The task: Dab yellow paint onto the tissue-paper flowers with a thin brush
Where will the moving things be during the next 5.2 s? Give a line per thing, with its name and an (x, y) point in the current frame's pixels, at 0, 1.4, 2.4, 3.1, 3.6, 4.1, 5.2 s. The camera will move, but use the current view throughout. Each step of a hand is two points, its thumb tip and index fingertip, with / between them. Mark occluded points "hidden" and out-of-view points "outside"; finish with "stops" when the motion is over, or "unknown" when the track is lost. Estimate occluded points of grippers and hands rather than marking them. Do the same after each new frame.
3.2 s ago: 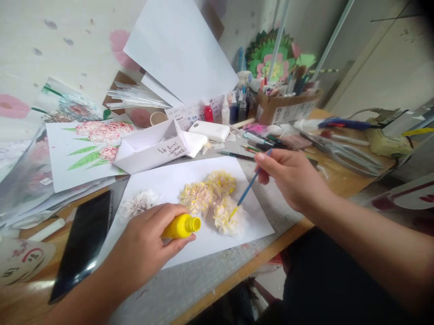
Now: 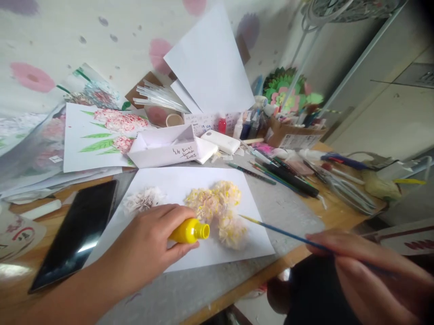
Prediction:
thin blue paintbrush: (312, 244) (279, 237) (275, 232) (282, 248) (285, 246) (285, 244) (297, 279)
right hand: (336, 251)/(326, 242) (296, 242)/(299, 246) (287, 241)/(285, 242) (297, 263)/(294, 264) (296, 257)/(293, 258) (307, 260)/(302, 260) (315, 286)/(317, 301)

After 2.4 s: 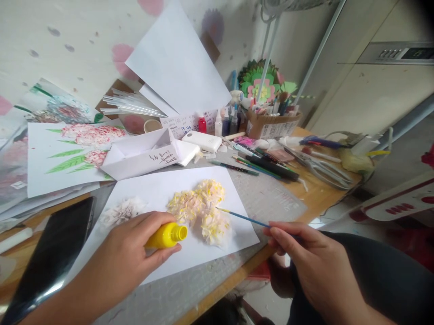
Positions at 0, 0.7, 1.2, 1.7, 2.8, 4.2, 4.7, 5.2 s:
thin blue paintbrush: (258, 223) (261, 238) (265, 234) (264, 232) (276, 265) (268, 252) (252, 251) (262, 253)
right hand: (268, 229)/(268, 231) (277, 249)/(272, 251) (276, 244)/(272, 245) (285, 244)/(278, 245) (292, 268)/(294, 283) (281, 263)/(277, 271) (270, 259)/(265, 266) (270, 264)/(264, 268)

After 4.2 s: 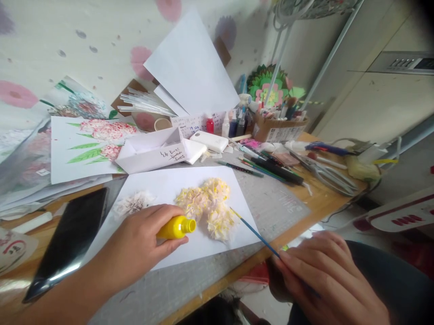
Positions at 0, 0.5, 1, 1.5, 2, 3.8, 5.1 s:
small yellow paint bottle: (176, 228) (174, 228) (177, 228) (180, 229) (181, 237) (183, 240) (188, 219)
thin blue paintbrush: (271, 248) (255, 246) (264, 249) (245, 191) (233, 192) (229, 189) (248, 201)
left hand: (185, 234)/(181, 222) (185, 234)/(181, 221) (185, 234)/(182, 223) (182, 234)/(183, 221) (173, 240)/(183, 224) (170, 246)/(184, 226) (187, 232)/(184, 217)
right hand: (282, 259)/(279, 265) (272, 254)/(268, 260) (271, 259)/(266, 261) (252, 183)/(261, 192) (234, 181)/(247, 187) (231, 168)/(244, 179) (255, 182)/(263, 189)

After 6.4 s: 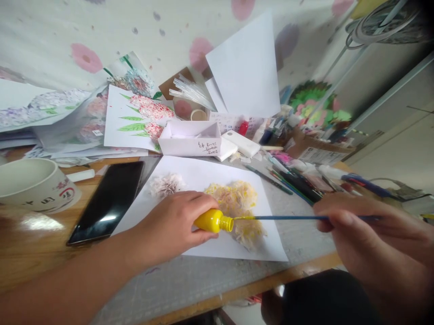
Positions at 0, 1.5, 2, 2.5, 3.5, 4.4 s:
thin blue paintbrush: (302, 218) (305, 236) (305, 232) (312, 239) (321, 233) (313, 236)
left hand: (209, 229)/(214, 216) (215, 228)/(212, 209) (212, 228)/(211, 212) (213, 233)/(215, 221) (218, 233)/(212, 215) (217, 232)/(211, 213)
right hand: (321, 209)/(319, 220) (314, 225)/(320, 234) (315, 219)/(320, 234) (328, 236)/(329, 244) (338, 218)/(344, 231) (323, 230)/(329, 240)

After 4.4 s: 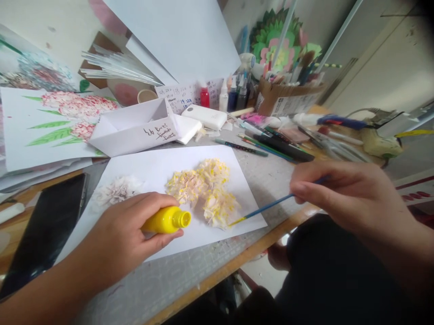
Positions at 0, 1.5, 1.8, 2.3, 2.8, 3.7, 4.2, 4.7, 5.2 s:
thin blue paintbrush: (277, 201) (277, 199) (279, 196) (277, 190) (282, 184) (280, 181) (274, 184) (268, 187) (268, 194)
right hand: (282, 193)/(296, 198) (282, 183)/(293, 193) (282, 176)/(294, 190) (279, 172)/(293, 185) (286, 161)/(300, 181) (282, 155)/(296, 177) (272, 160)/(292, 181) (270, 164)/(287, 184) (266, 170)/(283, 190)

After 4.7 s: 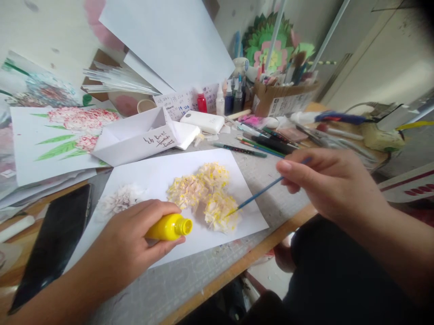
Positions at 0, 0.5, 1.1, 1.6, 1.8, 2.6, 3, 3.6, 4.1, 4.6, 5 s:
small yellow paint bottle: (170, 227) (171, 227) (172, 228) (172, 228) (172, 228) (176, 228) (177, 228) (179, 228) (181, 228) (178, 226) (177, 227)
thin blue paintbrush: (266, 189) (266, 196) (260, 197) (259, 199) (258, 201) (269, 215) (274, 213) (265, 212) (257, 211) (288, 208) (282, 215)
right hand: (266, 166)/(285, 185) (262, 173)/(282, 191) (254, 173)/(279, 193) (253, 179)/(280, 197) (253, 180)/(276, 198) (274, 203)/(280, 218) (282, 201)/(287, 217) unknown

